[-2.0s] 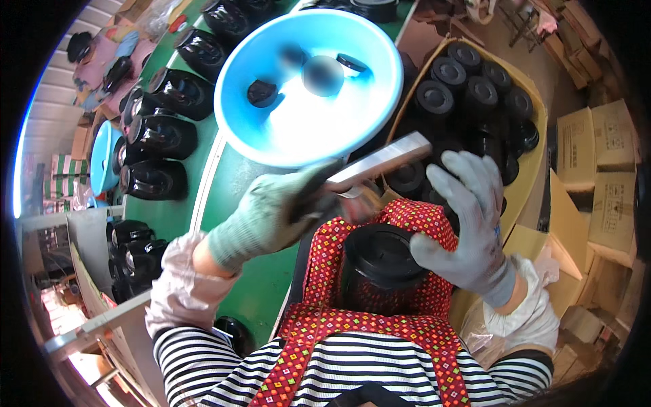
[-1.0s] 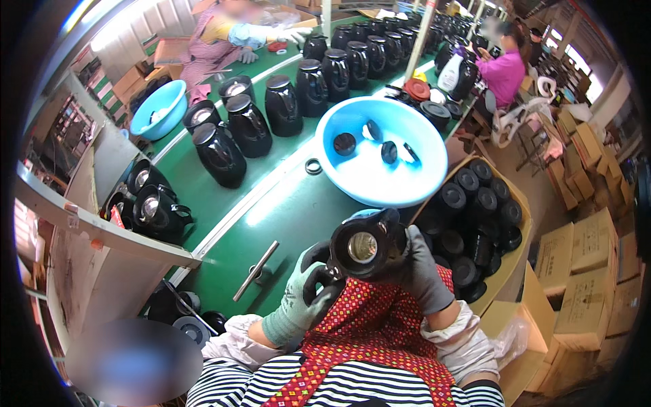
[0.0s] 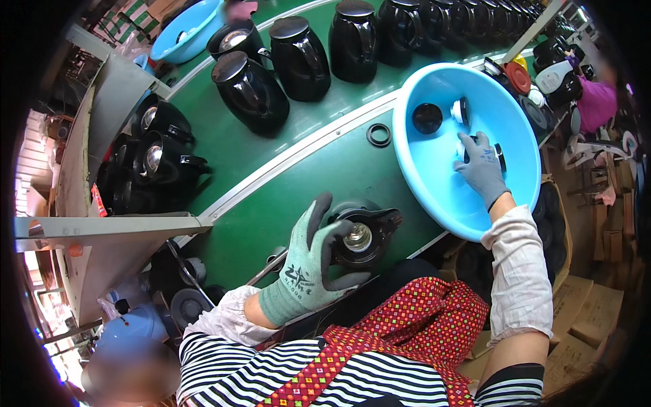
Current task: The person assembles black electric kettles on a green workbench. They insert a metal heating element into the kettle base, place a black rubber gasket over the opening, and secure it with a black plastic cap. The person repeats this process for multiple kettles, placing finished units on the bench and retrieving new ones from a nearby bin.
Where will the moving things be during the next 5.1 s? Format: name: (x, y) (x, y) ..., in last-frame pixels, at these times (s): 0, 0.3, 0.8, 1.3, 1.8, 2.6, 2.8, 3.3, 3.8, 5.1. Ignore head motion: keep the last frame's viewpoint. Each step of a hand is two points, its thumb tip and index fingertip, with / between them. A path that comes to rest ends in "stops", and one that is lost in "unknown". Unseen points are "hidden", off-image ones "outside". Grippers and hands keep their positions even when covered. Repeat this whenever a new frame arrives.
black kettle: (361, 236) (364, 253) (373, 237) (379, 237) (374, 236) (374, 262) (375, 268) (362, 278) (367, 278) (369, 275)
black and white stopper lid: (499, 158) (499, 158) (499, 158) (499, 158) (499, 158) (486, 170) (484, 164) (414, 297) (421, 295) (415, 298)
left hand: (362, 278)/(346, 217) (367, 293)/(331, 227) (367, 237)/(358, 182) (374, 220)/(364, 208) (329, 225)/(325, 195) (344, 288)/(339, 237) (358, 299)/(350, 239) (368, 305)/(385, 256) (384, 306)/(403, 261) (383, 306)/(403, 258)
right hand: (459, 163)/(466, 133) (407, 250)/(403, 235) (389, 226)/(397, 200) (387, 217)/(395, 205) (408, 259)/(415, 236) (470, 182)/(496, 150) (471, 170)/(497, 147) (412, 310)/(417, 269) (427, 307)/(414, 278) (407, 314)/(417, 265)

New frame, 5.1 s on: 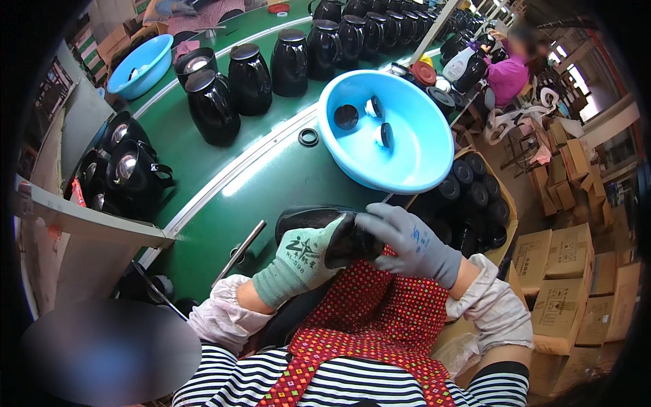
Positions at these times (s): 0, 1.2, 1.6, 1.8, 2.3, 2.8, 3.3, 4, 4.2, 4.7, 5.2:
black kettle: (323, 232) (196, 155) (171, 123) (171, 130) (180, 125) stops
black kettle: (137, 175) (137, 175) (137, 175) (137, 175) (136, 170) (209, 193) (400, 276) (336, 297) (334, 278) (370, 247) (346, 302)
black and white stopper lid: (368, 236) (187, 127) (159, 106) (155, 110) (163, 100) stops
round black base cap: hidden hidden hidden hidden hidden hidden hidden hidden hidden (458, 224) (410, 298)
left hand: (345, 264)/(348, 212) (202, 178)/(198, 171) (178, 128)/(172, 131) (178, 131)/(169, 134) (160, 167)/(135, 164) (219, 235)/(210, 216) (307, 250)/(304, 225) (340, 275)/(352, 272) (343, 269)/(354, 266) (354, 248)/(370, 242) (347, 271)/(373, 264)
right hand: (368, 264)/(361, 211) (337, 239)/(339, 213) (328, 252)/(331, 229) (327, 252)/(328, 232) (328, 248)/(328, 230) (310, 235)/(311, 205) (455, 283)/(420, 242) (413, 239)/(417, 219) (396, 250)/(392, 223) (455, 236)/(457, 212) (409, 337)/(420, 258)

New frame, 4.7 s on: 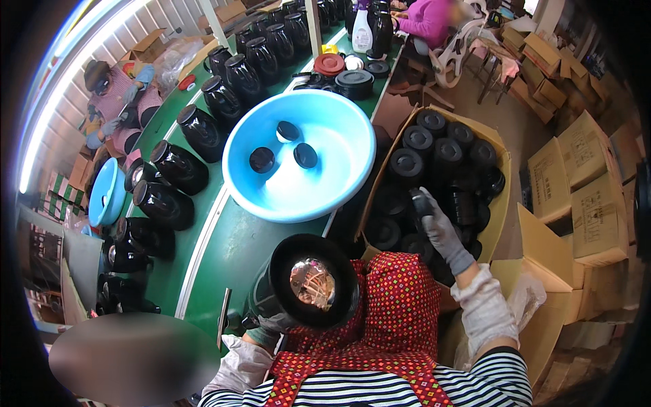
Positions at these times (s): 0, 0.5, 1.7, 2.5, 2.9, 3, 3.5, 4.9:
black kettle: (305, 285) (285, 344) (299, 334) (316, 351) (296, 360) (300, 354) (288, 358) (311, 351)
round black base cap: (421, 205) (321, 344) (355, 371) (383, 332) (355, 380) (360, 371) (342, 366) hidden
left hand: (295, 289)/(315, 275) (280, 318)/(305, 303) (278, 341)/(271, 305) (275, 351)/(262, 322) (295, 345)/(302, 311) (298, 343)/(299, 306) (290, 355)/(299, 321) (302, 372)/(305, 332)
right hand: (420, 222)/(418, 190) (336, 375)/(324, 294) (382, 383)/(351, 302) (346, 338)/(340, 283) (360, 406)/(352, 355) (366, 397)/(355, 335) (350, 397)/(330, 335) (348, 367)/(316, 346)

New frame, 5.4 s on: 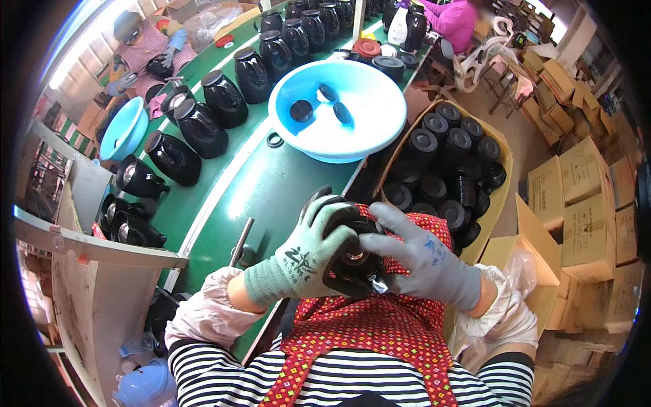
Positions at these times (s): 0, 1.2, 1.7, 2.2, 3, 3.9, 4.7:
black kettle: (356, 254) (383, 252) (399, 235) stops
metal T-handle wrench: (242, 248) (285, 214) (410, 164) (405, 172) (397, 184) (412, 185) (407, 186)
round black base cap: hidden (387, 222) (414, 194) (408, 199) (399, 206) (418, 201) (397, 187)
left hand: (353, 288)/(357, 237) (277, 236)/(269, 213) (389, 184)/(394, 162) (401, 216)/(422, 194) (372, 207)/(378, 178) (386, 223)/(403, 204) (394, 205)/(407, 209)
right hand: (376, 285)/(365, 239) (393, 220)/(387, 185) (398, 170)/(394, 172) (394, 190)/(390, 191) (400, 199)/(398, 182) (364, 180)/(349, 180) (400, 212)/(413, 208)

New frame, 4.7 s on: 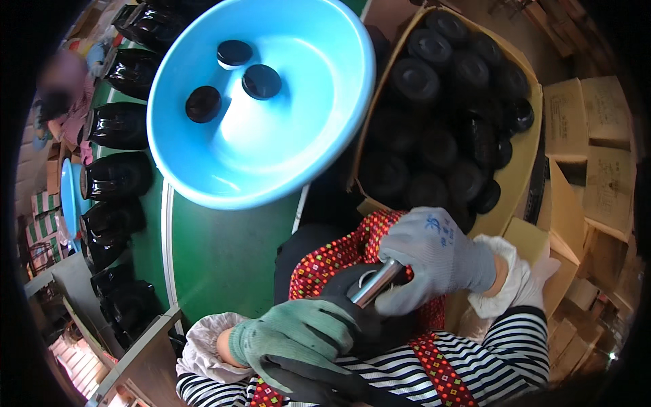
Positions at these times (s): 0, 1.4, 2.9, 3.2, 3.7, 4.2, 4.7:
black kettle: (374, 324) (374, 324) (350, 330) (345, 288) (218, 268) (218, 261) (216, 266)
metal T-handle wrench: (374, 286) (367, 264) (213, 300) stops
black and white stopper lid: (261, 82) (261, 82) (261, 82) (261, 82) (261, 82) (302, 63) (207, 196)
round black base cap: (356, 287) (359, 312) (352, 300) hidden hidden hidden hidden
left hand: (331, 390)/(359, 373) (349, 271)/(366, 233) (309, 323)/(287, 292) (317, 361)/(274, 309) (215, 312)/(196, 303) (235, 290)/(212, 281) (238, 296)/(222, 288)
right hand: (372, 289)/(397, 260) (367, 290)/(404, 267) (366, 317)/(359, 263) (409, 204)/(379, 194) (257, 218)/(264, 224) (300, 72)/(283, 63) (213, 201)/(193, 171)

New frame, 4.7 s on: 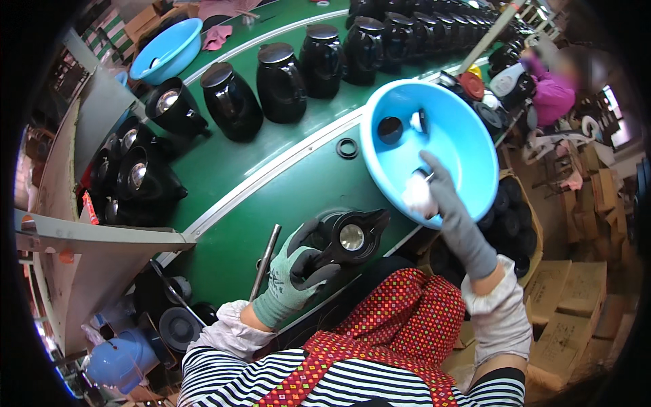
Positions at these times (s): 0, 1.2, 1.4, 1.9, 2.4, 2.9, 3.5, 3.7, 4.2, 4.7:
black kettle: (349, 238) (350, 269) (349, 271) (349, 273) (341, 274) (220, 176) (207, 151) (202, 149) hidden hidden
black and white stopper lid: (421, 193) (394, 286) (397, 284) (400, 259) (380, 266) (191, 155) (183, 130) (178, 125) hidden hidden
blue plastic basin: (429, 154) (429, 154) (429, 154) (429, 154) (429, 154) (429, 154) (424, 158) (422, 167) (472, 303) outside
left hand: (335, 273)/(321, 259) (372, 305)/(358, 285) (371, 307)/(360, 286) (391, 311)/(382, 282) (373, 311)/(370, 285) (218, 215)/(212, 204) (204, 161)/(188, 159) (217, 181)/(184, 167) (405, 294)/(410, 281) (479, 370)/(514, 350)
right hand: (432, 201)/(419, 173) (398, 310)/(396, 266) (399, 294)/(402, 245) (391, 257)/(405, 227) (370, 258)/(386, 229) (441, 205)/(474, 192) (446, 208)/(442, 205) (448, 227)/(444, 224) (479, 373)/(481, 358) outside

